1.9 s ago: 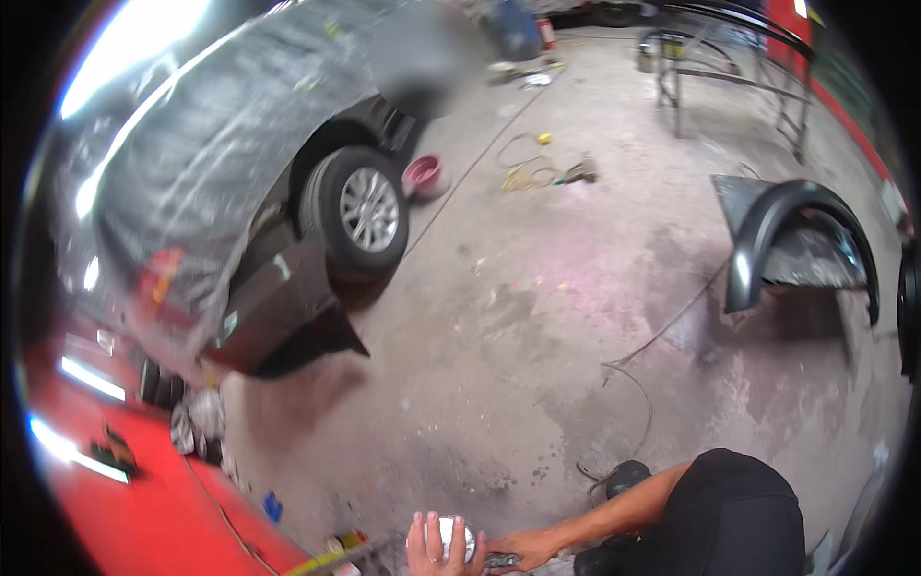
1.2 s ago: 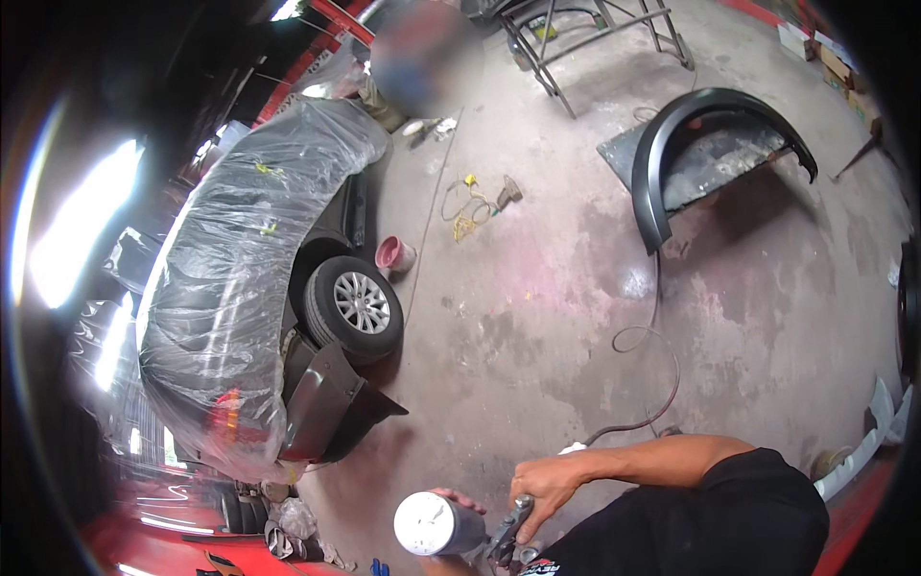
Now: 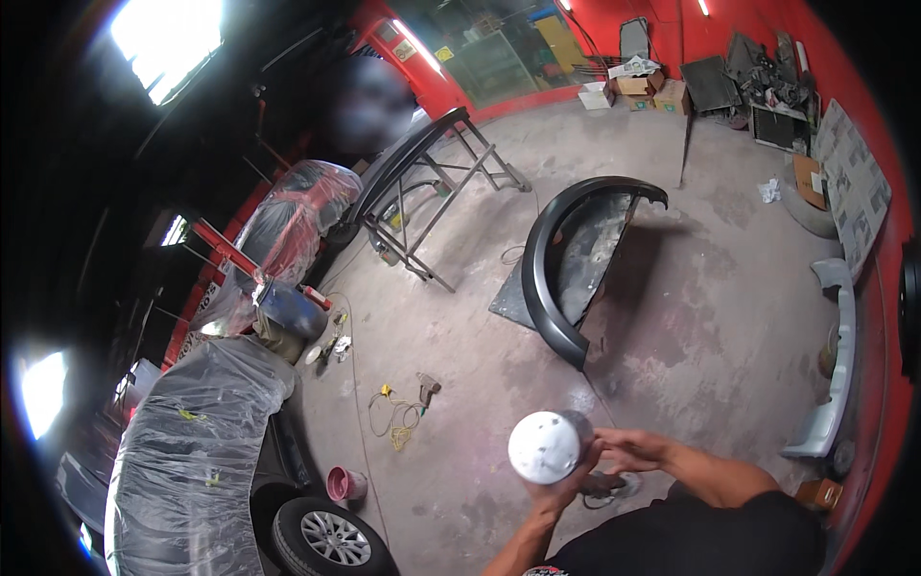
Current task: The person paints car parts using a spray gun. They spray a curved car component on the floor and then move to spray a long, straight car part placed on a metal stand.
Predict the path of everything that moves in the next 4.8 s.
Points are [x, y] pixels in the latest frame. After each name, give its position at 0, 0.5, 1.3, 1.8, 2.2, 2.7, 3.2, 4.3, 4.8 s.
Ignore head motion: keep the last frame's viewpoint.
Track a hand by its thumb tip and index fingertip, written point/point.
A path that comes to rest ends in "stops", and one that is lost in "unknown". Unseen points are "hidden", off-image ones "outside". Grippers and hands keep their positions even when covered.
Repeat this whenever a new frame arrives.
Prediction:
metal spray gun with paint cup: [564, 452] [703, 296] [721, 194] [698, 164] [695, 141] [698, 138] [701, 156] [728, 165] [721, 168]
air hose with white rag tied on: [600, 500] [634, 298] [630, 223] [642, 177] [653, 157] [665, 186] [682, 190] [689, 196] [680, 203]
left hand: [603, 442]/[563, 418] [719, 293]/[686, 259] [694, 197]/[707, 210] [683, 175]/[692, 177] [683, 151]/[690, 152] [700, 185]/[709, 190] [714, 193]/[716, 192] [729, 205]/[734, 204] [723, 206]/[726, 204]
right hand: [602, 448]/[577, 441] [721, 356]/[719, 336] [720, 211]/[716, 210] [712, 167]/[704, 171] [704, 139]/[699, 146] [694, 144]/[695, 153] [696, 160]/[698, 171] [718, 169]/[723, 175] [713, 170]/[714, 181]

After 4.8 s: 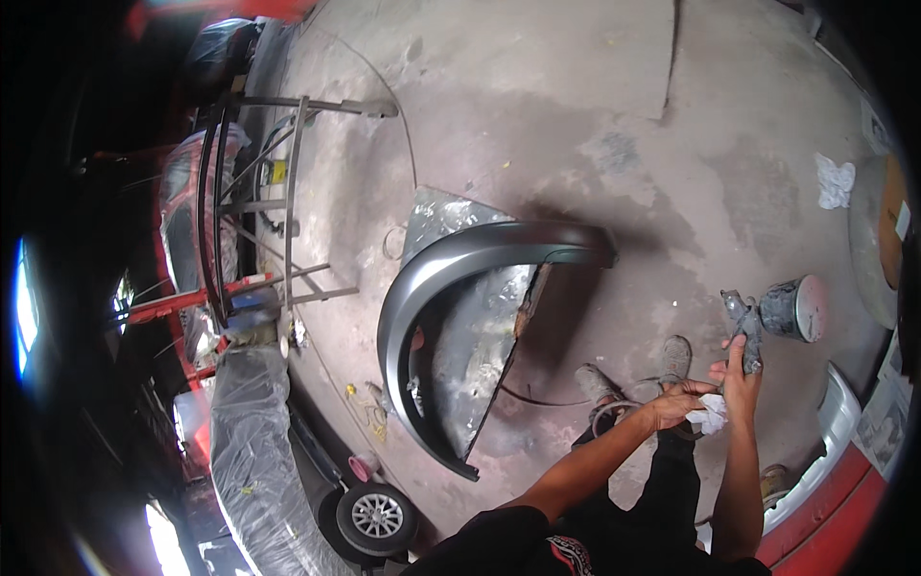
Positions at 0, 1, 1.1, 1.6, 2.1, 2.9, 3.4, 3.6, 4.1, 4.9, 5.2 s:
metal spray gun with paint cup: [764, 317] [716, 234] [715, 234] [709, 236] [677, 267] [675, 249] [432, 296] [540, 280] [656, 333] [475, 305] [383, 309]
air hose with white rag tied on: [604, 410] [676, 411] [679, 408] [663, 352] [655, 388] [583, 387] [480, 425] [523, 415] [545, 402] [476, 423] [445, 436]
left hand: [706, 407]/[719, 395] [714, 338]/[722, 325] [704, 339]/[710, 331] [590, 493]/[555, 475] [599, 491]/[563, 467] [598, 486]/[566, 464] [596, 479]/[563, 461] [595, 479]/[563, 460] [597, 477]/[566, 460] [603, 475]/[573, 463] [598, 469]/[569, 460]
right hand: [739, 334]/[727, 342] [714, 253]/[704, 274] [713, 251]/[704, 274] [694, 258]/[698, 270] [677, 300]/[672, 314] [651, 267]/[656, 291] [432, 325]/[451, 336] [525, 309]/[535, 312] [625, 339]/[626, 341] [464, 325]/[481, 330] [388, 343]/[413, 343]

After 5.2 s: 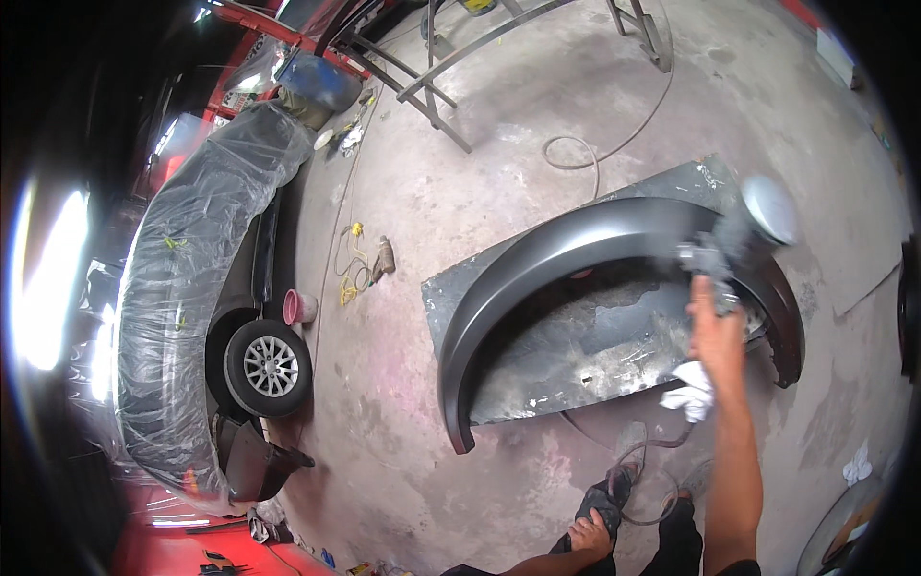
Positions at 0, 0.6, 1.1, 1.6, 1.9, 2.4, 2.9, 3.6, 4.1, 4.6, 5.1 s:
metal spray gun with paint cup: [732, 242] [730, 243] [832, 432] [600, 345] [518, 390] [492, 453] [619, 252] [415, 431] [708, 285] [822, 474] [718, 426]
air hose with white rag tied on: [636, 446] [644, 440] [658, 436] [578, 470] [547, 500] [546, 523] [557, 459] [519, 507] [571, 470] [656, 494] [561, 521]
left hand: [611, 537]/[591, 510] [606, 539]/[585, 506] [608, 537]/[592, 507] [622, 539]/[609, 523] [633, 547]/[616, 537] [645, 549]/[608, 548] [608, 538]/[577, 531] [595, 533]/[562, 520] [564, 543]/[534, 520] [562, 566]/[541, 543] outside/[543, 561]
right hand: [700, 278]/[693, 302] [705, 261]/[688, 292] [813, 414]/[797, 418] [586, 395]/[596, 386] [518, 438]/[535, 429] [506, 485]/[520, 475] [590, 291]/[608, 310] [425, 468]/[452, 464] [668, 302]/[666, 316] [809, 461]/[792, 466] [672, 446]/[670, 443]

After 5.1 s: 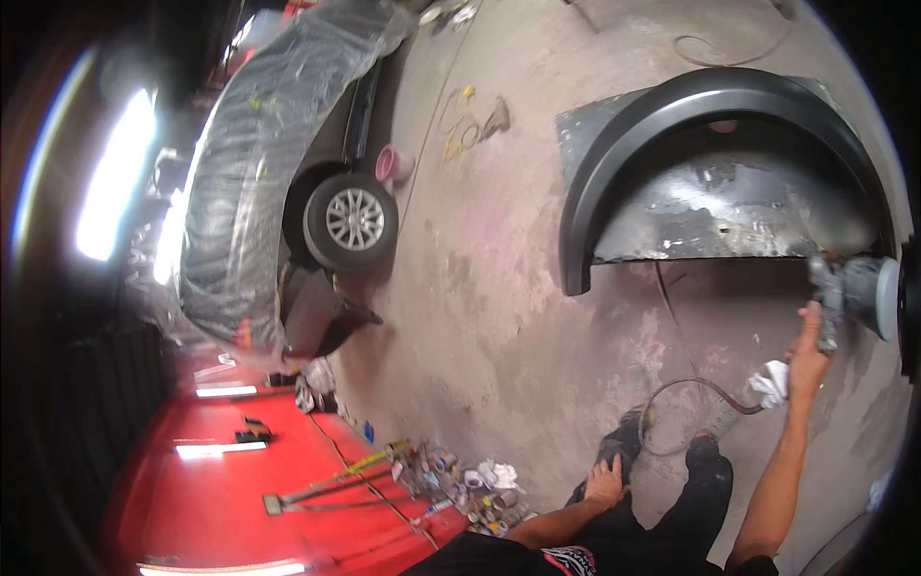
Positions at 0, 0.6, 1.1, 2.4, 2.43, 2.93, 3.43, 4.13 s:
metal spray gun with paint cup: [852, 298] [580, 359] [489, 323] [479, 271] [483, 281] [490, 278] [523, 119] [477, 191]
air hose with white rag tied on: [676, 383] [531, 418] [467, 345] [417, 184] [423, 186] [451, 153] [463, 77] [508, 60]
left hand: [628, 486]/[615, 454] [543, 463]/[544, 452] [479, 421]/[473, 393] [403, 153]/[403, 148] [408, 155]/[408, 151] [442, 111]/[443, 110] [462, 50]/[462, 48] [525, 21]/[524, 23]
right hand: [810, 307]/[803, 310] [555, 383]/[569, 388] [466, 349]/[480, 355] [465, 247]/[474, 253] [470, 258]/[478, 262] [494, 251]/[495, 247] [497, 99]/[509, 103] [496, 164]/[503, 165]

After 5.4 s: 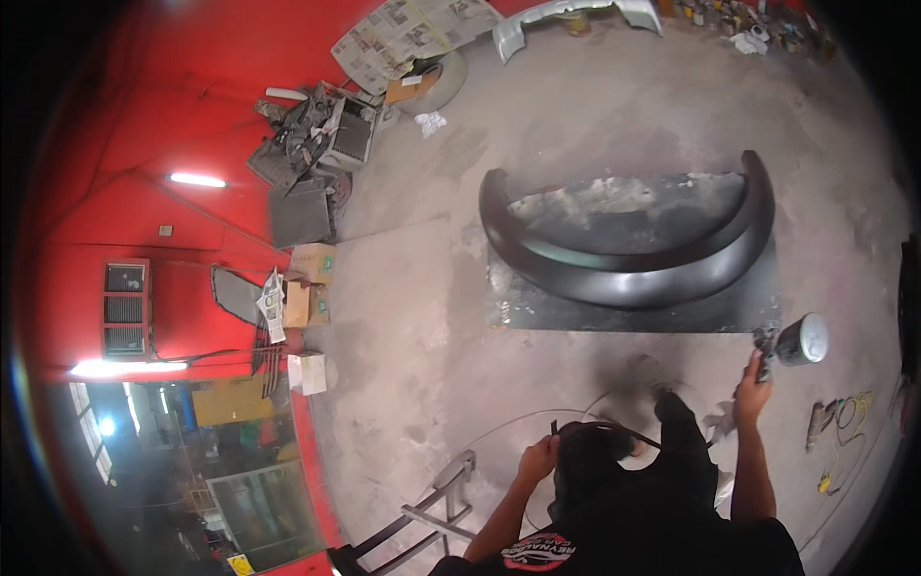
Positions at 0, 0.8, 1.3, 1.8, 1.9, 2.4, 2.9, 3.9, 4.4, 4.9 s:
metal spray gun with paint cup: [787, 344] [611, 403] [499, 261] [427, 201] [435, 219] [335, 417] [272, 496] [298, 538] [296, 497] [322, 550]
air hose with white rag tied on: [619, 429] [430, 388] [382, 340] [361, 290] [356, 283] [332, 321] [305, 420] [316, 474] [359, 452] [394, 479]
left hand: [556, 437]/[554, 443] [392, 401]/[398, 405] [357, 367]/[363, 373] [340, 303]/[343, 310] [342, 286]/[345, 291] [354, 280]/[361, 277] [342, 371]/[351, 364] [350, 442]/[359, 433] [398, 413]/[407, 403] [447, 423]/[452, 414]
right hand: [756, 352]/[746, 372] [581, 373]/[571, 383] [470, 268]/[487, 276] [405, 217]/[421, 225] [409, 229]/[424, 239] [325, 388]/[336, 382] [275, 489]/[286, 479] [296, 529]/[305, 520] [305, 501]/[315, 497] [333, 547]/[347, 540]

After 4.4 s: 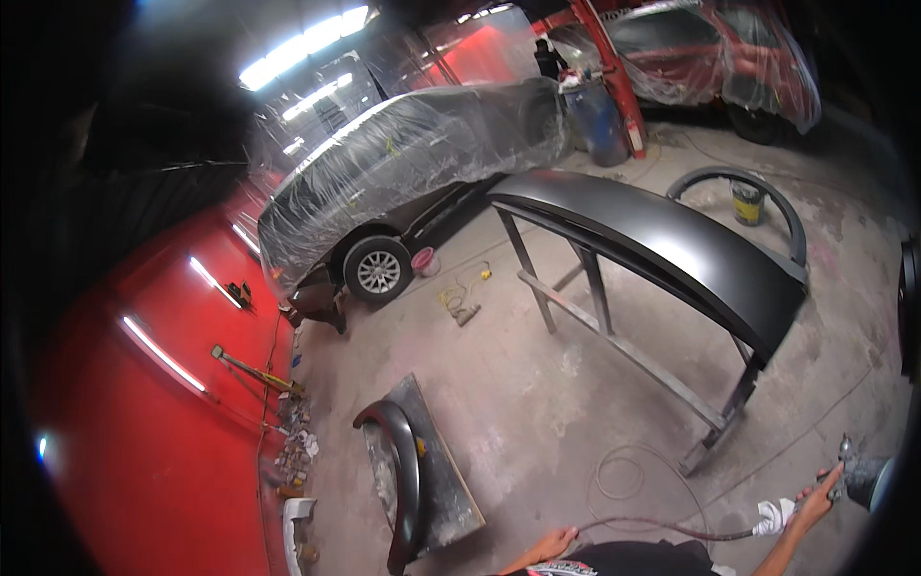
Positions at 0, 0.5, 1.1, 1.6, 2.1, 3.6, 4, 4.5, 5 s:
metal spray gun with paint cup: [859, 475] [747, 349] [520, 204] [472, 190] [551, 200] [647, 266] [557, 255] [435, 172] [459, 148]
air hose with white rag tied on: [655, 523] [579, 450] [499, 316] [488, 265] [491, 272] [541, 288] [494, 247] [435, 252] [441, 239]
left hand: [577, 529]/[577, 535] [523, 473]/[530, 482] [480, 374]/[487, 384] [467, 298]/[470, 306] [495, 264]/[498, 270] [555, 310]/[591, 286] [530, 279]/[544, 240] [431, 179]/[443, 192] [452, 152]/[461, 169]
right hand: [841, 465]/[825, 473] [712, 358]/[706, 374] [500, 226]/[514, 232] [461, 205]/[475, 214] [536, 209]/[548, 228] [617, 267]/[625, 274] [508, 260]/[555, 257] [514, 312]/[532, 305] [536, 343]/[551, 345]

